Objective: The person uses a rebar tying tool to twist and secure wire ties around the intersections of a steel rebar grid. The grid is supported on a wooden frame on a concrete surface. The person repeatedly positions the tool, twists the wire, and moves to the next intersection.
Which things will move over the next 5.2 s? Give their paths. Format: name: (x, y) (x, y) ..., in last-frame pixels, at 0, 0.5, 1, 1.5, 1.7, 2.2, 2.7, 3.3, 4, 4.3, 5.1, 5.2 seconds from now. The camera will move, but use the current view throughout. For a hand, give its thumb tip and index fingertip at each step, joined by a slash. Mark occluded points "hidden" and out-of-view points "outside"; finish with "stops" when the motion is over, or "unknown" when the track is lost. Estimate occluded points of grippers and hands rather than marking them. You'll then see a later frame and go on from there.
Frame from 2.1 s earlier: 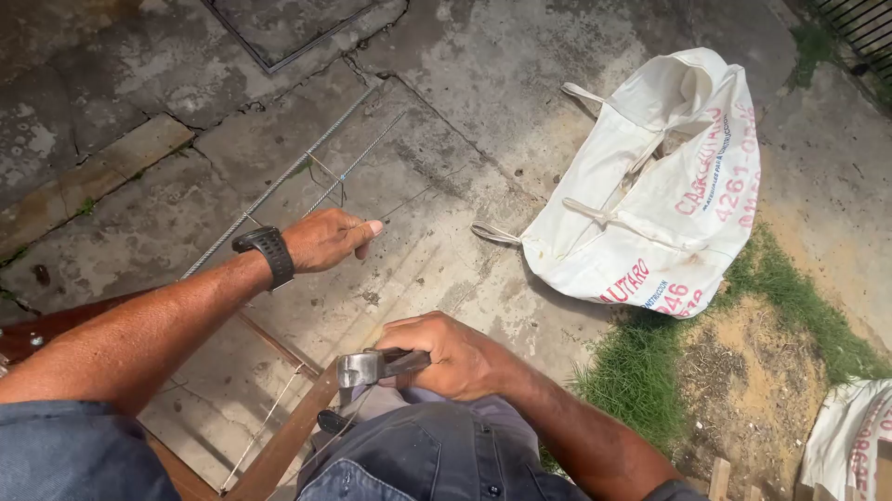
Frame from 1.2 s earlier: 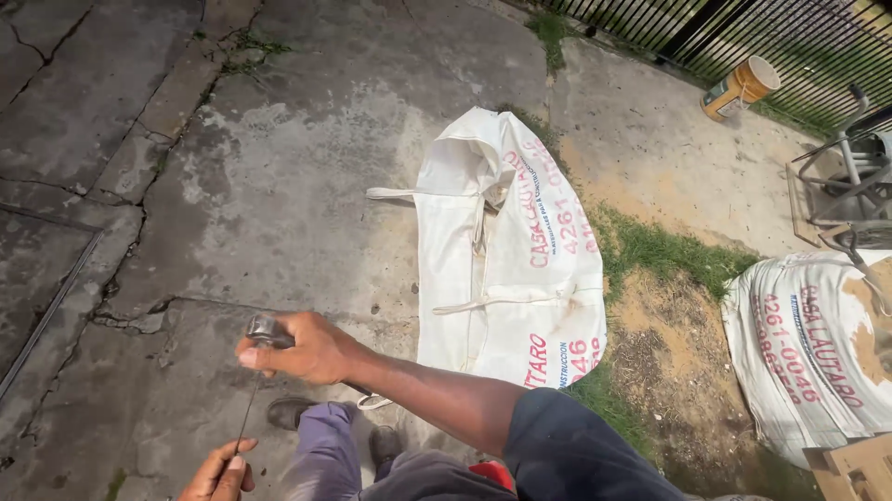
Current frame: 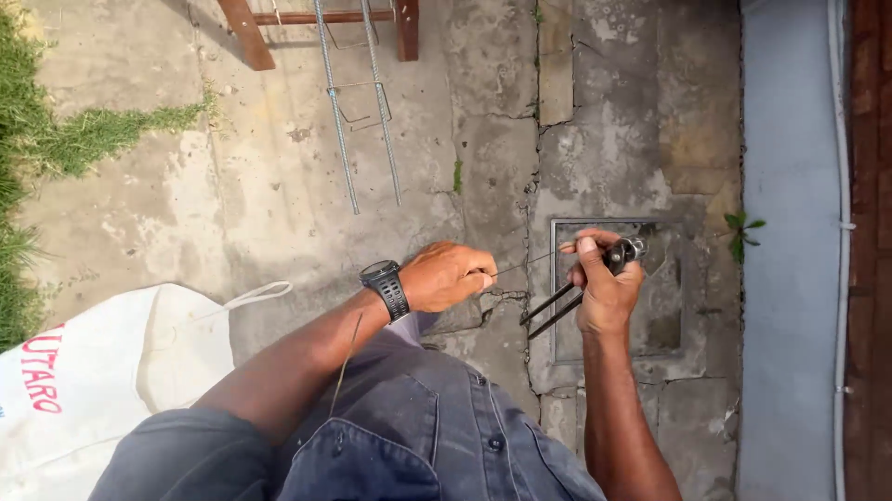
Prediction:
steel tying pincers: (583, 280) (553, 145) outside outside outside (345, 25) (375, 42) (368, 38) (372, 21) (370, 33) (355, 29) (355, 29)
piece of thin tie wire: (524, 263) (495, 154) (453, 43) (422, 115) (406, 125) (394, 113) (375, 92) (369, 85) (385, 77) (389, 82) stops
bent wire stirrup: (360, 104) (360, 104) (360, 104) (360, 104) (360, 104) (360, 104) (360, 104) (354, 102) (357, 103) (364, 123) (368, 129) (369, 130)
left hand: (486, 279)/(488, 286) (474, 183)/(489, 184) (462, 65)/(466, 58) (441, 118)/(441, 110) (426, 123)/(423, 116) (401, 110)/(388, 112) (388, 94)/(384, 89) (383, 88)/(373, 87) (384, 88)/(384, 91) (389, 88)/(389, 91) (387, 82)/(388, 88) (384, 81)/(387, 85)
right hand: (583, 238)/(583, 237) (523, 109)/(525, 109) (439, 9)/(441, 5) (388, 25)/(383, 22) (374, 27)/(366, 26) (354, 43)/(348, 47) (361, 82)/(353, 87) (351, 84)/(349, 79) (382, 70)/(359, 72) (384, 79)/(363, 85) stops

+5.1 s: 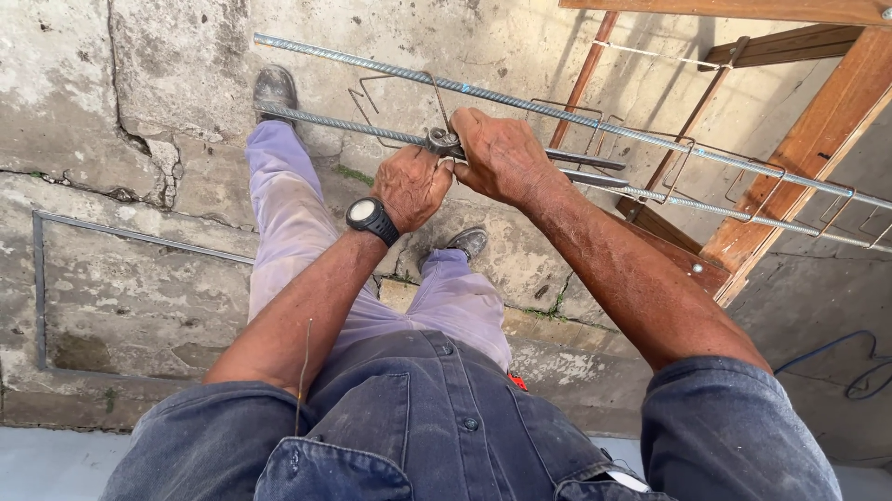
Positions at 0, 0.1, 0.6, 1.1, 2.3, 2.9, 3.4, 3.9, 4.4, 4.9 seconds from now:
steel tying pincers: (527, 157) (527, 158) (541, 175) (526, 180) (482, 218) (470, 217) (456, 237) (473, 234) (482, 173) (494, 238)
piece of thin tie wire: (446, 163) (444, 164) (449, 155) (458, 162) (462, 151) (456, 157) (440, 199) (455, 161) (453, 155) (437, 160)
bent wire stirrup: (400, 107) (398, 109) (400, 106) (408, 107) (421, 106) (424, 109) (425, 109) (439, 107) (444, 95) (437, 102)
left hand: (450, 168)/(444, 163) (453, 165)/(448, 164) (447, 155)/(441, 154) (451, 162)/(440, 160) (457, 155)/(443, 165) (455, 151)/(445, 178) (441, 184)/(435, 191) (459, 150)/(420, 154) (449, 144)/(429, 143) (449, 155)/(425, 168)
right hand: (458, 168)/(464, 135) (456, 165)/(465, 137) (479, 166)/(496, 144) (474, 175)/(487, 176) (484, 145)/(468, 135) (460, 157)/(470, 152) (460, 158)/(453, 168) (456, 164)/(451, 184) (458, 160)/(459, 185) (455, 178)/(462, 184)

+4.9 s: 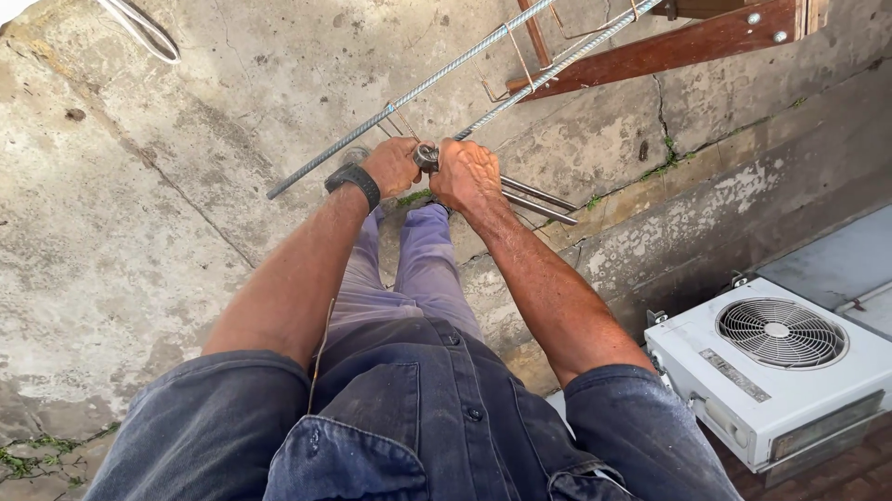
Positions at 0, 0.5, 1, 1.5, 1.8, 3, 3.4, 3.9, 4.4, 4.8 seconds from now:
steel tying pincers: (499, 185) (562, 155) (519, 264) (485, 238) (483, 234) (480, 232) (470, 225) (525, 227) (454, 185) (454, 181)
piece of thin tie wire: (422, 164) (494, 203) (458, 176) (477, 190) (480, 190) (479, 174) (470, 174) (462, 174) (442, 170) (440, 173)
right hand: (436, 172)/(446, 169) (483, 120)/(521, 95) (527, 301)/(529, 317) (490, 263)/(490, 238) (485, 252)/(484, 235) (492, 278)/(492, 262) (488, 268)/(490, 263) (510, 221)/(496, 235) (451, 170)/(428, 179) (440, 162)/(428, 182)

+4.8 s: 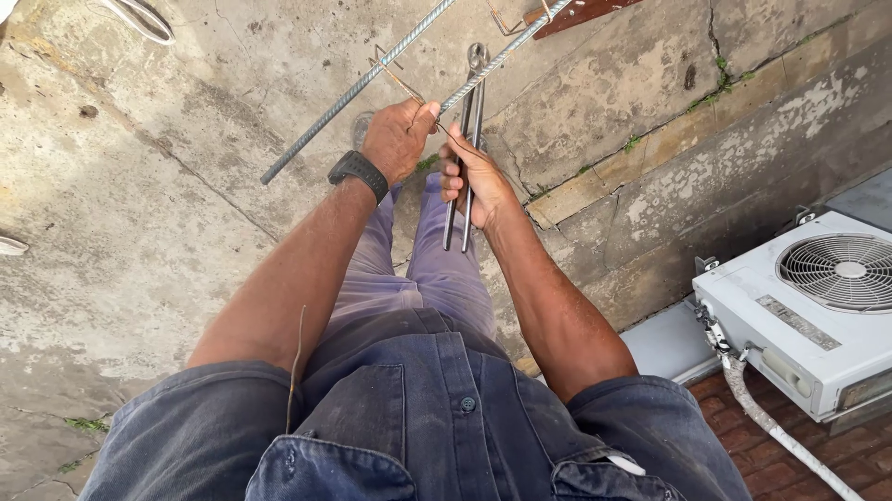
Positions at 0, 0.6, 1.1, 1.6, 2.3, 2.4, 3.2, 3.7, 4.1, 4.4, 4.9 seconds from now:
steel tying pincers: (467, 146) (494, 237) (488, 231) (479, 221) (487, 216) (490, 216) (493, 180) (490, 196) (480, 232) (475, 229) (481, 198)
piece of thin tie wire: (452, 138) (452, 142) (443, 133) (438, 126) (441, 129) (442, 129) (448, 154) (464, 161) (448, 138) (452, 135) (496, 148)
bent wire stirrup: (396, 75) (399, 80) (403, 80) (402, 81) (412, 81) (408, 79) (378, 96) stops
left hand: (435, 105)/(432, 128) (435, 104)/(434, 129) (435, 105)/(436, 129) (431, 107)/(424, 131) (432, 104)/(433, 128) (437, 107)/(444, 106) (439, 101)/(434, 135) (440, 96)/(436, 134) (441, 93)/(427, 127) (441, 96)/(418, 130) (432, 107)/(438, 92)
right hand: (449, 127)/(438, 150) (499, 249)/(481, 237) (501, 243)/(469, 237) (490, 235)/(469, 242) (486, 236)/(489, 250) (486, 243)/(500, 251) (516, 228)/(538, 220) (514, 250)/(537, 229) (478, 289)/(485, 256) (477, 281)/(463, 273) (500, 270)/(520, 230)

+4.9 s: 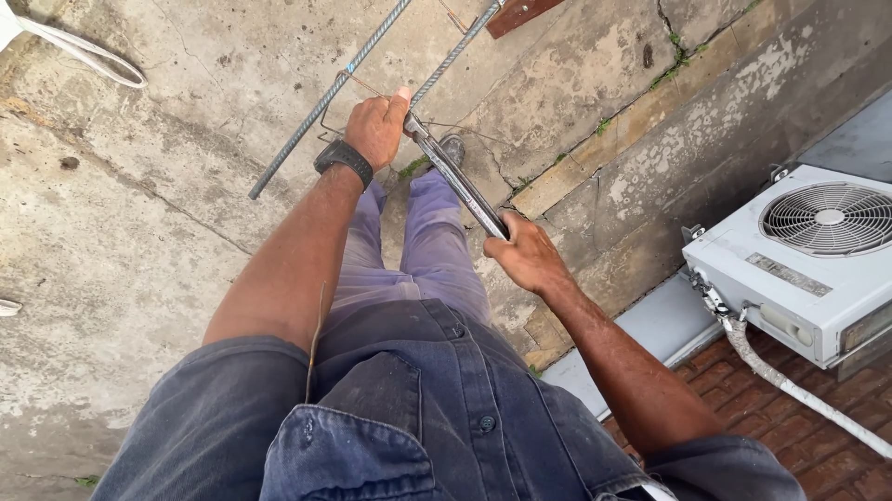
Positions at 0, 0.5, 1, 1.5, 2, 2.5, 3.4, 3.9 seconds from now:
steel tying pincers: (460, 181) (458, 192) (449, 209) (458, 192) (460, 183) (455, 193) (438, 200) (451, 187)
piece of thin tie wire: (467, 131) (424, 123) (406, 123) (410, 119) (407, 120) (410, 118) (410, 108) (447, 131)
bent wire stirrup: (351, 97) (350, 96) (345, 99) (350, 94) (348, 91) (361, 86) (355, 66) (365, 72)
left hand: (403, 106)/(407, 92) (401, 91)/(400, 127) (406, 85)/(396, 122) (402, 91)/(394, 127) (400, 88)/(381, 120) (410, 107)/(407, 121) (399, 106)/(398, 111) (400, 103)/(402, 109)
right hand: (487, 245)/(502, 208) (482, 267)/(502, 256) (471, 274)/(453, 254) (478, 270)/(473, 260) (490, 255)/(492, 250) (478, 278)/(488, 269) (461, 267)/(439, 254) (489, 264)/(491, 248)

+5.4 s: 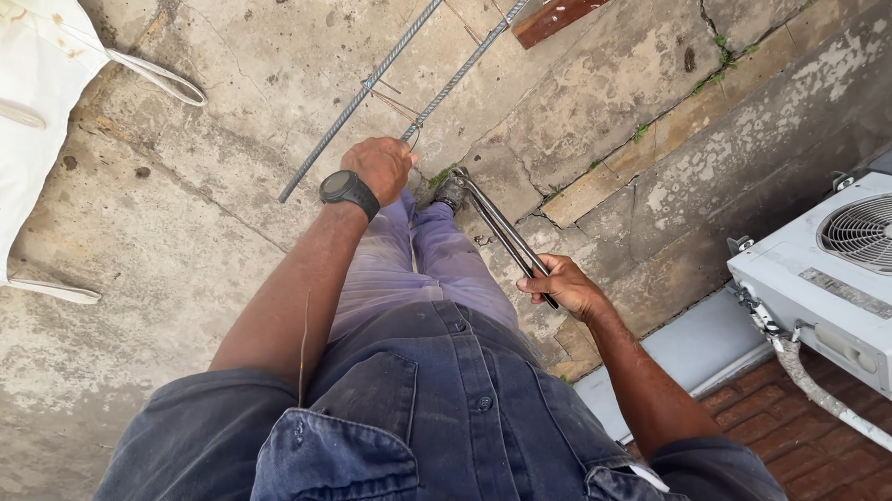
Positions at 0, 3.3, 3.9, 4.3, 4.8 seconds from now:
steel tying pincers: (505, 234) (494, 214) (547, 209) (621, 10) outside
piece of thin tie wire: (422, 173) (455, 181) (509, 161) (509, 61) outside
left hand: (411, 156)/(402, 166) (499, 187)/(481, 201) (529, 173)/(532, 200) (507, 86)/(501, 128) (441, 44)/(457, 47)
right hand: (515, 285)/(539, 279) (510, 262)/(524, 250) (556, 263)/(567, 247) (611, 102)/(622, 107) outside

